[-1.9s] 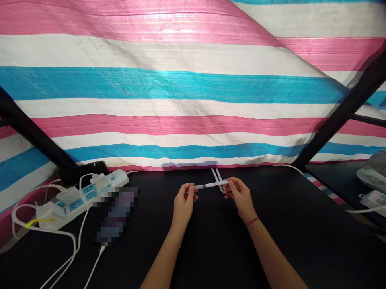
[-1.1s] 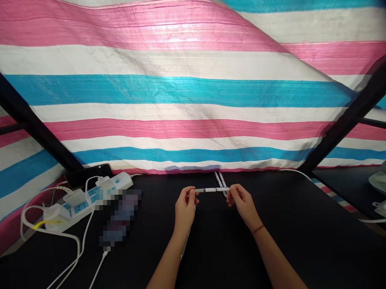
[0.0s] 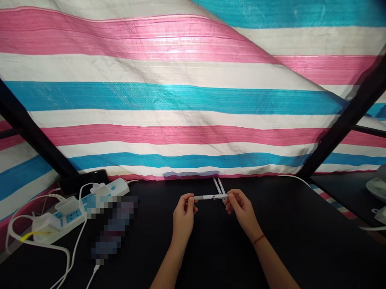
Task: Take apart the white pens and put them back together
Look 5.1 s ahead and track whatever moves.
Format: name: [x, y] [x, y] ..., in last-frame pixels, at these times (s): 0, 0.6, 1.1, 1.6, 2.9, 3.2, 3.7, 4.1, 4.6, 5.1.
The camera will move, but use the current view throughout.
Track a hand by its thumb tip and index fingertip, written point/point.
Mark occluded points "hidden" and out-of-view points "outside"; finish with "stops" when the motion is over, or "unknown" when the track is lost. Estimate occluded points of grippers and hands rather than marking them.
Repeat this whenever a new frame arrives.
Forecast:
white pen with grey grip: [210, 197] [211, 199] [224, 203] [222, 206] [222, 209] [221, 209] [221, 209] [221, 206] [220, 205] [220, 203]
left hand: [193, 198]/[194, 196] [193, 197]/[194, 197] [214, 209]/[215, 215] [218, 216]/[223, 215] [221, 219]/[225, 217] [222, 219]/[225, 217] [222, 220]/[225, 218] [220, 218]/[221, 215] [220, 214]/[224, 214] [220, 215]/[223, 210]
right hand: [230, 194]/[228, 198] [229, 195]/[232, 209] [231, 194]/[234, 187] [227, 197]/[229, 188] [225, 198]/[226, 191] [225, 199]/[225, 192] [225, 199]/[225, 193] [225, 199]/[225, 188] [224, 200]/[225, 186] [218, 206]/[215, 202]

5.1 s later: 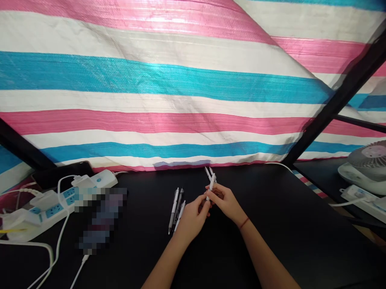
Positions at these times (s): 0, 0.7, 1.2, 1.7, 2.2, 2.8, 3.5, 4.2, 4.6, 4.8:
white pen with grey grip: [210, 190] [215, 188] [236, 176] [230, 181] [235, 179] [223, 186] [215, 178] stops
white pen with grey grip: [179, 217] [179, 217] hidden hidden hidden hidden hidden [196, 197] [208, 192] [207, 194]
left hand: [210, 202]/[213, 196] [209, 203]/[210, 195] [204, 199]/[206, 196] [202, 199]/[206, 197] [203, 200]/[207, 198] [202, 201]/[207, 198] [184, 199]/[181, 199] [199, 195]/[198, 195] [195, 193]/[195, 200] [195, 192]/[197, 195]
right hand: [208, 193]/[205, 189] [219, 182]/[223, 174] [236, 175]/[243, 165] [232, 176]/[240, 165] [235, 176]/[236, 165] [225, 192]/[228, 194] [219, 184]/[218, 185] [201, 199]/[197, 193] [219, 181]/[218, 185] [216, 183]/[217, 194]

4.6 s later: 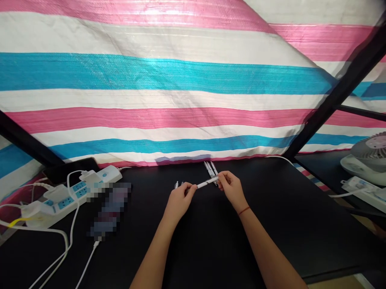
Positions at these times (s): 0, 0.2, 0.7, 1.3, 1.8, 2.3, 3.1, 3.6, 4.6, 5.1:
white pen with grey grip: [206, 183] [205, 185] [206, 188] [205, 182] [205, 178] [206, 187] [204, 184] [206, 183] [189, 177] [193, 178]
left hand: [196, 186]/[196, 192] [195, 184]/[197, 188] [196, 189]/[199, 198] [195, 188]/[197, 182] [192, 182]/[195, 181] [193, 193]/[196, 187] [190, 189]/[193, 185] [191, 189]/[193, 188] [177, 183]/[180, 180] [180, 184]/[179, 180]
right hand: [219, 174]/[218, 178] [216, 176]/[217, 187] [216, 177]/[220, 189] [219, 177]/[217, 180] [221, 171]/[219, 174] [220, 176]/[222, 187] [219, 177]/[220, 186] [220, 177]/[218, 179] [231, 171]/[231, 172] [230, 172]/[229, 172]

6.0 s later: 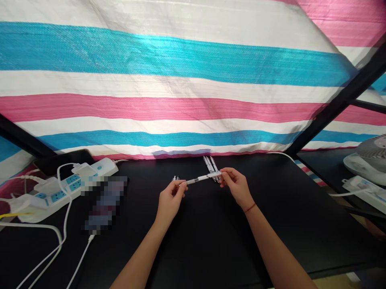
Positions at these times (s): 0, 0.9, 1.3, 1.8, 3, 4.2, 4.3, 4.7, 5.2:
white pen with grey grip: [201, 178] [201, 178] [201, 179] [201, 179] [200, 181] [211, 186] [211, 187] [210, 192] [210, 194]
left hand: [185, 184]/[186, 182] [185, 184]/[185, 181] [185, 184]/[185, 181] [185, 184]/[185, 181] [185, 184]/[185, 182] [205, 202]/[201, 204] [207, 204]/[204, 203] [209, 204]/[211, 201] [212, 206]/[214, 201]
right hand: [223, 173]/[220, 172] [220, 175]/[219, 172] [220, 175]/[219, 175] [220, 176]/[218, 173] [218, 177]/[220, 185] [217, 177]/[220, 166] [215, 179]/[218, 166] [213, 183]/[212, 173] [212, 184]/[210, 173]

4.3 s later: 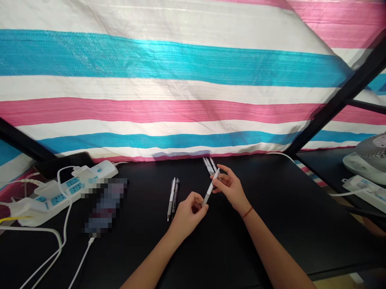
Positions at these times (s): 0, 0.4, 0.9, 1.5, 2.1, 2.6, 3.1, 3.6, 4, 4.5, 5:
white pen with grey grip: [210, 189] [209, 193] [210, 196] [210, 196] [211, 196] [210, 196] [207, 193] [210, 168] [218, 169] stops
dark translucent pen: [175, 197] [175, 197] [175, 197] [175, 197] [175, 197] [175, 197] [175, 197] [175, 197] [175, 197] [178, 188] [198, 187]
left hand: [207, 206]/[204, 205] [209, 205]/[211, 202] [212, 207]/[214, 202] [212, 208]/[214, 203] [213, 209]/[215, 205] [213, 209]/[215, 205] [209, 203]/[211, 199] [196, 193]/[195, 186] [188, 194]/[190, 184] [178, 194]/[175, 194] [195, 196]/[197, 194]
right hand: [215, 180]/[217, 167] [212, 184]/[212, 175] [211, 185]/[210, 175] [211, 185]/[210, 175] [211, 185]/[211, 176] [211, 185]/[211, 176] [211, 183]/[211, 173] [214, 182]/[214, 187] [224, 179]/[223, 181] [224, 179]/[222, 178] [208, 184]/[209, 195]

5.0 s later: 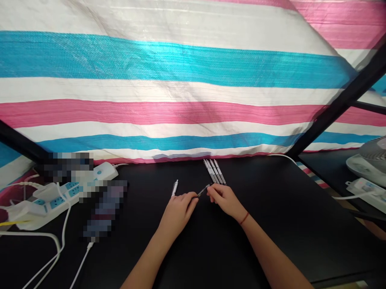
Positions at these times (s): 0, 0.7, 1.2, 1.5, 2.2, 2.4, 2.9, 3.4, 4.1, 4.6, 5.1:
dark translucent pen: [201, 193] [203, 192] [202, 185] [203, 186] [205, 185] [204, 186] [203, 186] [202, 185] [199, 180] [197, 180] [196, 180]
left hand: [196, 200]/[199, 197] [190, 194]/[192, 200] [187, 190]/[188, 186] [187, 191]/[189, 186] [189, 191]/[190, 186] [189, 191]/[189, 186] [187, 190]/[188, 186] [186, 189]/[187, 185] [177, 184]/[179, 188] stops
right hand: [210, 187]/[210, 199] [214, 183]/[217, 194] [217, 182]/[215, 181] [222, 175]/[220, 186] [222, 176]/[224, 186] [221, 178]/[222, 185] [220, 178]/[223, 187] [220, 178]/[220, 182] [224, 176]/[224, 177] [226, 175]/[226, 175] [229, 174]/[229, 176]

